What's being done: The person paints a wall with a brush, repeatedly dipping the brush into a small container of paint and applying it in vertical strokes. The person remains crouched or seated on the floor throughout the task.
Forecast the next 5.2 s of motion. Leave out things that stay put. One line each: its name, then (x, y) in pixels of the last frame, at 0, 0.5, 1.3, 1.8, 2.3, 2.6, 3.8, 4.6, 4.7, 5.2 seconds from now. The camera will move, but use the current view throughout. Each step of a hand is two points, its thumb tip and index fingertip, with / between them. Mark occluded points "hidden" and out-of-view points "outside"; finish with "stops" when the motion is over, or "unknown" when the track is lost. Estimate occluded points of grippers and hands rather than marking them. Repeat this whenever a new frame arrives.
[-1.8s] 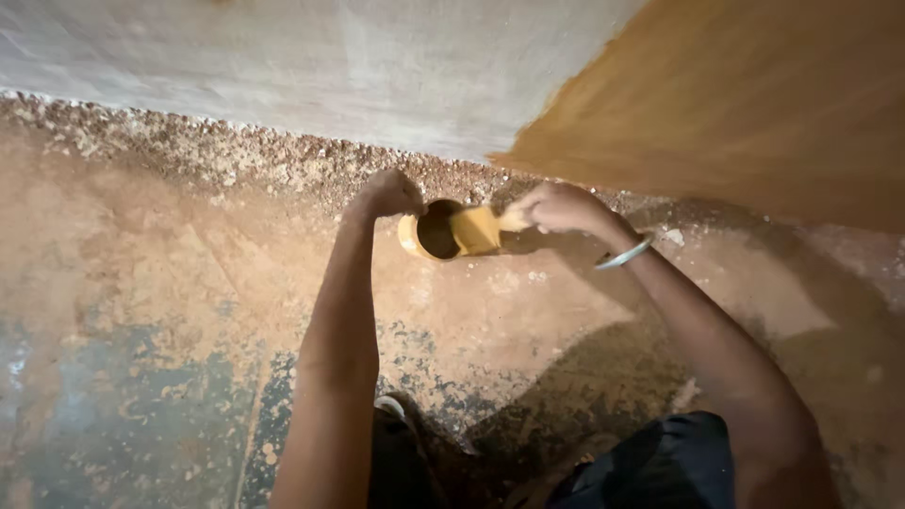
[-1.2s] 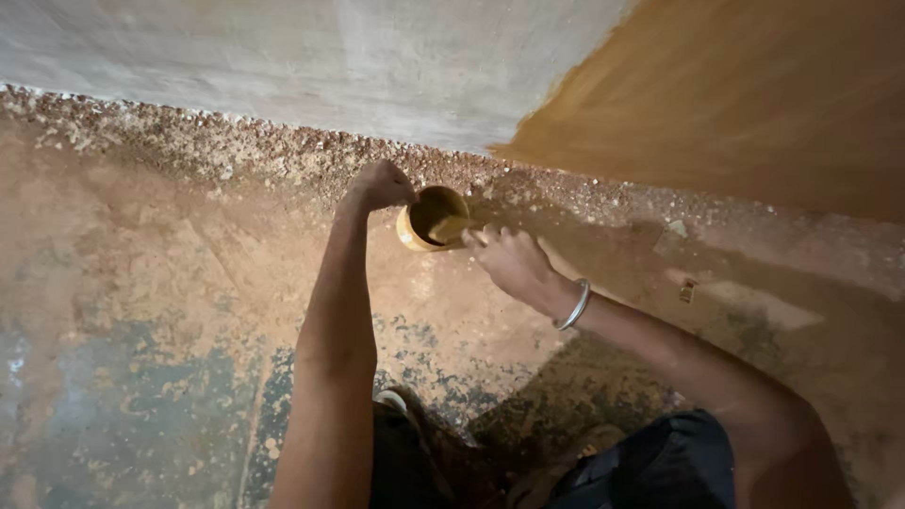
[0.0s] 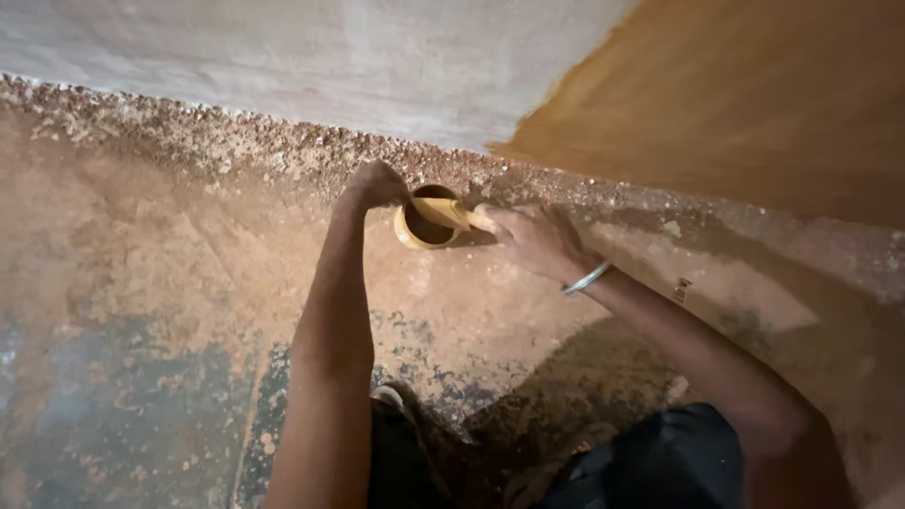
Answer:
wide paintbrush coated in ochre paint: (460, 216) (483, 223) (478, 219) (517, 160) outside outside outside outside outside outside
left hand: (408, 197)/(405, 199) (402, 199)/(398, 200) (409, 194)/(407, 193) (387, 188)/(382, 191) outside outside outside outside outside outside
right hand: (503, 226)/(486, 216) (533, 231)/(517, 225) (517, 225)/(517, 245) (553, 181)/(548, 197) outside outside outside (782, 19)/(717, 29) outside outside/(738, 8)

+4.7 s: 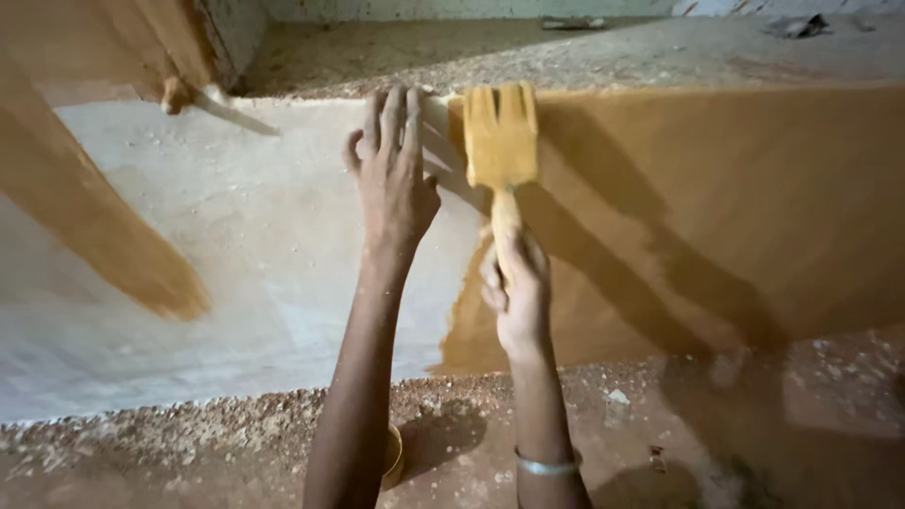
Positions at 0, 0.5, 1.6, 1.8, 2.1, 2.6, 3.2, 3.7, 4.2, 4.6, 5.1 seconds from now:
wide paintbrush coated in ochre paint: (502, 184) (504, 211) (497, 253) (490, 185) (483, 242) (485, 226) (492, 270) (484, 250) (503, 188) (497, 274) (480, 290)
right hand: (513, 236)/(489, 244) (517, 262)/(487, 274) (505, 281)/(488, 308) (501, 235)/(477, 245) (491, 275)/(468, 283) (491, 267)/(469, 269) (496, 300)/(476, 309) (486, 281)/(467, 296) (510, 234)/(484, 246) (509, 317)/(485, 327) (482, 318)/(467, 328)

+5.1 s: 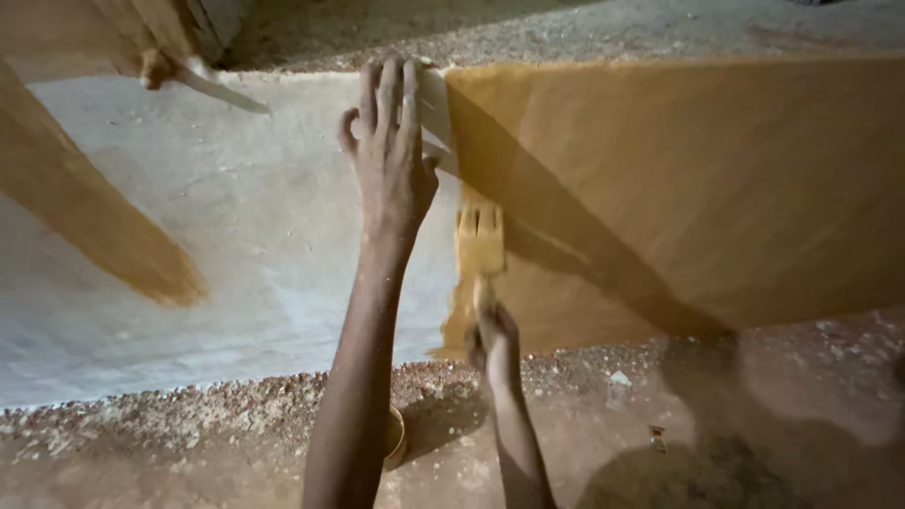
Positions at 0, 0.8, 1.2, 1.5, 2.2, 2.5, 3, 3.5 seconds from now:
wide paintbrush coated in ochre paint: (482, 273) (512, 189) (481, 338) (507, 225) (495, 268) (499, 245) (506, 253) (481, 352)
left hand: (425, 156)/(409, 66) (436, 245)/(431, 190) (435, 268)/(442, 216) (437, 268)/(442, 216) (433, 266)/(444, 217) (433, 273)/(444, 222) (426, 275)/(444, 225) (421, 278)/(445, 231)
right hand: (484, 301)/(469, 311) (526, 241)/(501, 243) (479, 354)/(474, 365) (519, 267)/(497, 282) (503, 298)/(488, 315) (504, 284)/(484, 293) (520, 288)/(500, 304) (485, 348)/(480, 372)

